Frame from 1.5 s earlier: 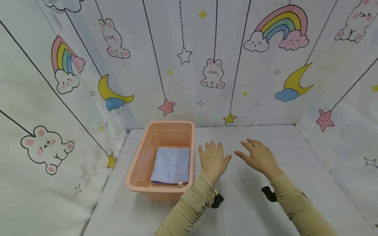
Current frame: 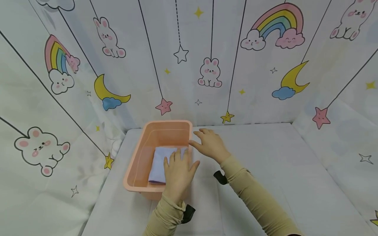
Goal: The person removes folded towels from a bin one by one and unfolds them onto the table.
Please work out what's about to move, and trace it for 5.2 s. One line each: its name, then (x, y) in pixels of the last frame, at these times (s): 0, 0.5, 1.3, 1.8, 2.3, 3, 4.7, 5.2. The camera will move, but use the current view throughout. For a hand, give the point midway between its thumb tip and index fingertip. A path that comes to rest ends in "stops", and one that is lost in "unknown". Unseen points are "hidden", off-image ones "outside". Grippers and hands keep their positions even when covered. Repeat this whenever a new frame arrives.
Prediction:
left hand: (194, 157) (183, 171) (180, 192) (180, 194) (181, 192) (177, 194) stops
right hand: (193, 138) (177, 140) (161, 142) (158, 143) (162, 149) (161, 153) unknown

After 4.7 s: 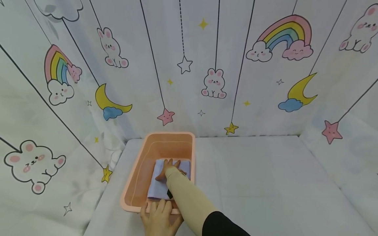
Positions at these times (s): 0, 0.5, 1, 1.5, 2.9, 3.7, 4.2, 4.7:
light blue towel: (166, 179) (166, 179) (166, 180) (166, 180) (166, 170) (168, 156) (163, 155) (162, 156)

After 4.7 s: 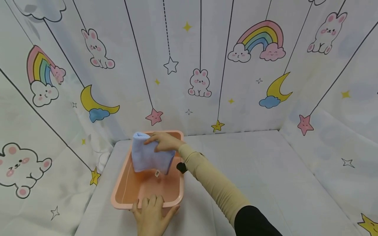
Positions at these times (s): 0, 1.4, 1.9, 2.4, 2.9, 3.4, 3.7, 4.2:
light blue towel: (152, 154) (150, 147) (151, 145) (150, 146) (154, 149) (173, 148) (189, 147) (219, 151)
left hand: (171, 208) (172, 203) (140, 178) (133, 167) (133, 165) (158, 161) (172, 157) (202, 158)
right hand: (150, 148) (153, 135) (156, 132) (154, 132) (163, 131) (186, 133) (205, 136) (235, 142)

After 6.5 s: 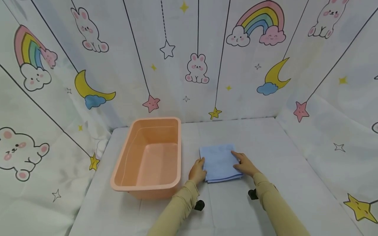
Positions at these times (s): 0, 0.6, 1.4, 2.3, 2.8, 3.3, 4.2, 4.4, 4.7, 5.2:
left hand: (206, 165) (206, 164) (206, 166) (205, 168) (205, 171) (207, 172) (207, 175) (208, 175) (204, 172) (200, 163)
right hand: (234, 159) (236, 160) (237, 163) (236, 168) (235, 169) (237, 174) (233, 152) (233, 154) (236, 155) (238, 160)

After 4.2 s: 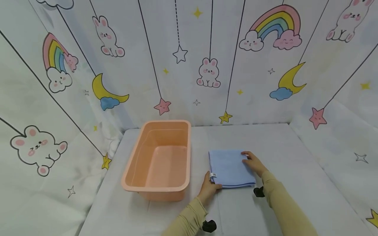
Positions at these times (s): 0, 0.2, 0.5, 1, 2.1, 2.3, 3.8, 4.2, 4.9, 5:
left hand: (216, 179) (217, 179) (213, 176) (209, 167) (216, 166) (215, 164) (207, 174) (207, 174) (219, 183) (220, 183)
right hand: (243, 158) (243, 159) (246, 160) (248, 165) (247, 181) (246, 183) (214, 177) (217, 178) (231, 164) (235, 161)

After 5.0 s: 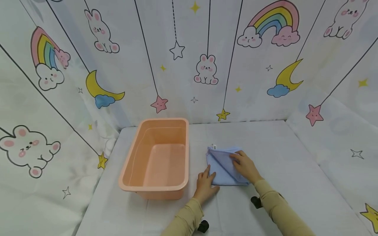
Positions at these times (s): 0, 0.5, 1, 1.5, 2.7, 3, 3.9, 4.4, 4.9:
light blue towel: (228, 167) (231, 164) (237, 165) (245, 167) stops
left hand: (218, 181) (218, 180) (218, 180) (217, 180) (215, 170) (216, 162) (216, 153) (219, 161) (220, 177)
right hand: (233, 159) (250, 154) (267, 157) (282, 169) (277, 163) (274, 158) (275, 154) (277, 150) (280, 162)

